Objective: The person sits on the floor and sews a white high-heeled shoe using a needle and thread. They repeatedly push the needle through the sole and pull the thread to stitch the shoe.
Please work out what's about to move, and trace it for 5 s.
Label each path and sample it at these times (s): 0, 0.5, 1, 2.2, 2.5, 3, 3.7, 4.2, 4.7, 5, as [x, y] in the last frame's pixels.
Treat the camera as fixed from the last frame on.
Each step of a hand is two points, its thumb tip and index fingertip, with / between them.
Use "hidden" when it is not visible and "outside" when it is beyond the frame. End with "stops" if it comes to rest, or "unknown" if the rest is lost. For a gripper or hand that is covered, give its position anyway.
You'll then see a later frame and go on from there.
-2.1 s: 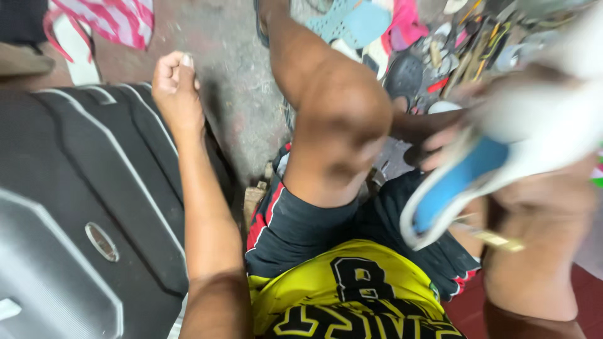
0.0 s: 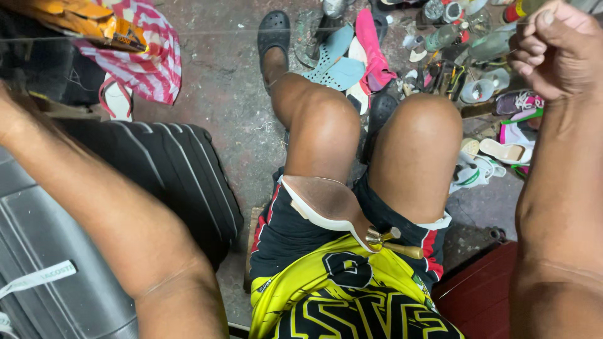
white high-heeled shoe: [332, 212] [332, 212] [332, 212] [332, 212] [332, 212] [332, 212] [326, 210] [333, 197] [346, 186] [361, 189]
brass-handled stitching awl: [403, 250] [403, 250] [403, 250] [403, 250] [403, 250] [403, 250] [395, 248] [415, 234] [409, 243] [410, 245]
thin sewing thread: [283, 33] [376, 94] [331, 99] [336, 166] [301, 187] [357, 180] [265, 244] [308, 217] [330, 223] [337, 230]
left hand: [50, 38]/[1, 14] [370, 109]/[365, 59] [133, 87]/[88, 62] [315, 172]/[303, 176] [190, 206]/[193, 207] [353, 192]/[344, 160] [257, 235]/[256, 232] [303, 238]/[305, 249] [332, 235]/[321, 251] [337, 243]/[336, 260]
right hand: [545, 18]/[539, 44] [379, 86]/[383, 86] [453, 90]/[449, 92] [376, 159]/[377, 157] [382, 165]/[384, 162] [364, 177]/[366, 172] [387, 269]/[381, 238] [409, 243]/[401, 235] [397, 253]/[391, 245] [402, 255]/[399, 232]

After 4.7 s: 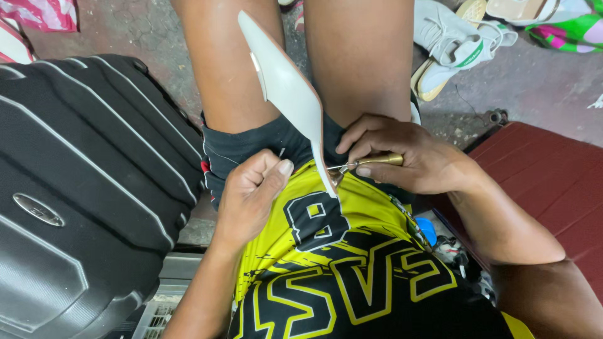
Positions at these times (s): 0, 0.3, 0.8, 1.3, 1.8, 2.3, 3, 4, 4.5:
white high-heeled shoe: [297, 102] [312, 102] [312, 88] [313, 94] [316, 98] [314, 102] [311, 111] [307, 117] [308, 120]
brass-handled stitching awl: [379, 160] [377, 164] [335, 172] [354, 160] [353, 163] [344, 167] [343, 178] [357, 175] [361, 183]
thin sewing thread: [282, 153] [289, 161] [297, 172] [284, 167] [312, 160] [324, 173] [303, 154] [338, 183] [344, 187]
left hand: [286, 167]/[276, 187] [290, 176]/[295, 194] [285, 175]/[293, 188] [255, 171]/[250, 179] [294, 163]/[302, 160] [310, 179]/[310, 175] [328, 180]/[298, 196] [333, 168]/[321, 190] [334, 174]/[322, 192]
right hand: [364, 175]/[356, 167] [366, 178]/[361, 152] [303, 195]/[307, 172] [324, 165]/[336, 158] [365, 178]/[362, 163] [351, 180]/[350, 166] [350, 193]/[351, 178] [375, 194]/[354, 187] [365, 191]/[355, 188]

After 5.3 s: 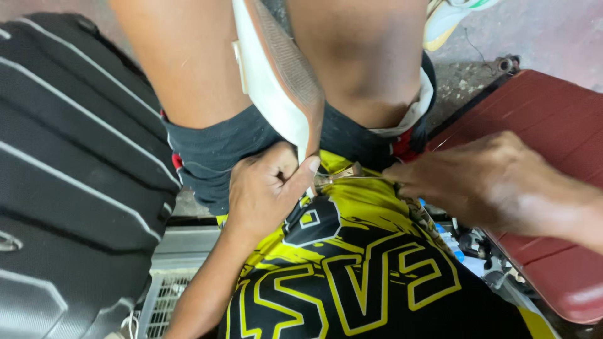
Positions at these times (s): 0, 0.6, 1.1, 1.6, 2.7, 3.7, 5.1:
white high-heeled shoe: [287, 89] [292, 87] [284, 95] [278, 65] outside outside [303, 89]
brass-handled stitching awl: [384, 177] [561, 56] [557, 49] [408, 128] hidden outside [370, 182]
thin sewing thread: [349, 177] [419, 120] [359, 137] [357, 138] [327, 67] [348, 114] [424, 95]
left hand: [316, 157]/[291, 173] [318, 155]/[294, 173] [309, 164]/[290, 181] [309, 142]/[295, 155] [251, 65]/[233, 92] [317, 13]/[311, 39] [313, 207]/[312, 163]
right hand: [418, 193]/[396, 173] [545, 63]/[528, 58] [523, 83]/[523, 88] [395, 156]/[375, 115] outside [592, 53]/[591, 54] [341, 213]/[324, 169]

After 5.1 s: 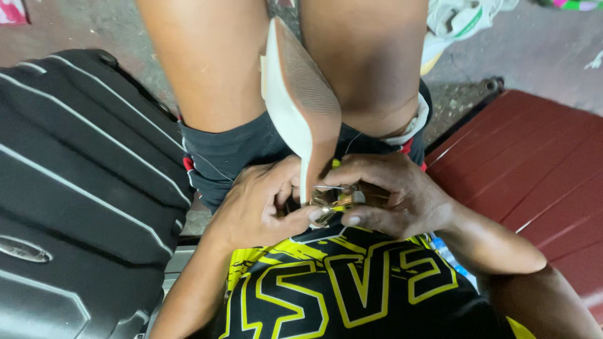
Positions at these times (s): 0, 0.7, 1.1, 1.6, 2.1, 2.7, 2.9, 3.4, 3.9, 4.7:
white high-heeled shoe: [306, 113] [302, 113] [303, 111] [304, 108] [318, 108] [321, 114] [323, 109] [319, 104] [319, 111] [315, 112]
brass-handled stitching awl: [367, 193] [322, 189] [320, 187] [320, 186] [344, 180] [350, 182] [351, 182] [345, 177] [350, 183] [344, 184]
left hand: [317, 217]/[316, 178] [316, 217]/[310, 188] [317, 215]/[317, 178] [323, 212]/[320, 167] [350, 218]/[328, 169] [351, 217]/[333, 169] [347, 217]/[333, 165] [343, 213]/[325, 165] [343, 220]/[319, 174] [334, 215]/[316, 165]
right hand: [343, 221]/[326, 182] [352, 193]/[326, 182] [347, 198]/[327, 178] [351, 201]/[326, 177] [378, 175]/[346, 174] [400, 196]/[360, 175] [397, 193]/[355, 171] [380, 187]/[356, 170] [372, 198]/[350, 182] [363, 188]/[347, 181]

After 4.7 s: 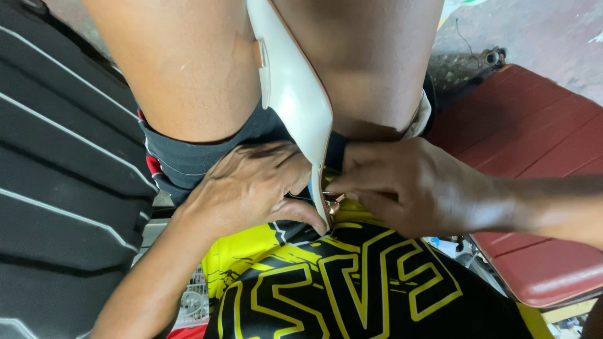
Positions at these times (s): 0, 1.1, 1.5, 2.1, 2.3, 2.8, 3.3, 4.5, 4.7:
white high-heeled shoe: [301, 105] [296, 103] [296, 101] [295, 99] [297, 103] [298, 98] [303, 104] [293, 121] [297, 122]
left hand: [321, 231]/[301, 170] [318, 230]/[295, 174] [319, 229]/[300, 170] [315, 230]/[293, 173] [316, 234]/[296, 177] [318, 227]/[299, 171] [310, 235]/[266, 208] [293, 197]/[290, 188] [293, 201]/[286, 187]
right hand: [354, 201]/[337, 191] [355, 198]/[331, 184] [345, 186]/[332, 187] [340, 197]/[324, 183] [335, 203]/[329, 198] [331, 198]/[335, 190] [350, 203]/[344, 187] [346, 191]/[332, 179] [342, 195]/[333, 182]

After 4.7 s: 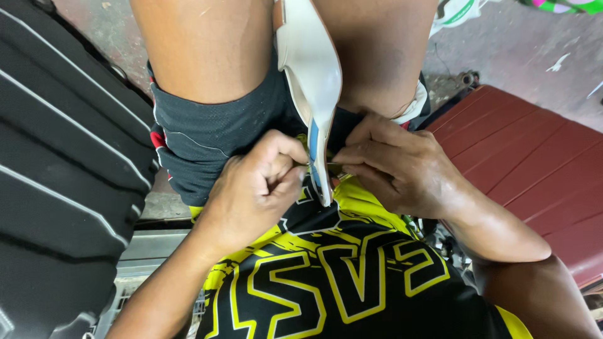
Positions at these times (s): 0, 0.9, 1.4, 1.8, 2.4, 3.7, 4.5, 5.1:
white high-heeled shoe: [313, 85] [308, 85] [301, 82] [306, 77] [321, 57] stops
brass-handled stitching awl: [337, 164] hidden hidden hidden [394, 163] [392, 142] [386, 132] hidden
thin sewing thread: [205, 146] [292, 162] [333, 169] [363, 166] [362, 168] hidden hidden hidden
left hand: [300, 176]/[294, 160] [329, 153]/[295, 175] [322, 156]/[295, 177] [319, 152]/[288, 158] [320, 164]/[303, 145] [361, 177]/[383, 145] [364, 185]/[379, 78] [373, 186]/[382, 78]
right hand: [347, 171]/[340, 155] [351, 194]/[343, 176] [384, 184]/[345, 173] [413, 183]/[398, 156] [424, 177]/[411, 155] [394, 157]/[392, 142] [356, 144]/[355, 132] unknown

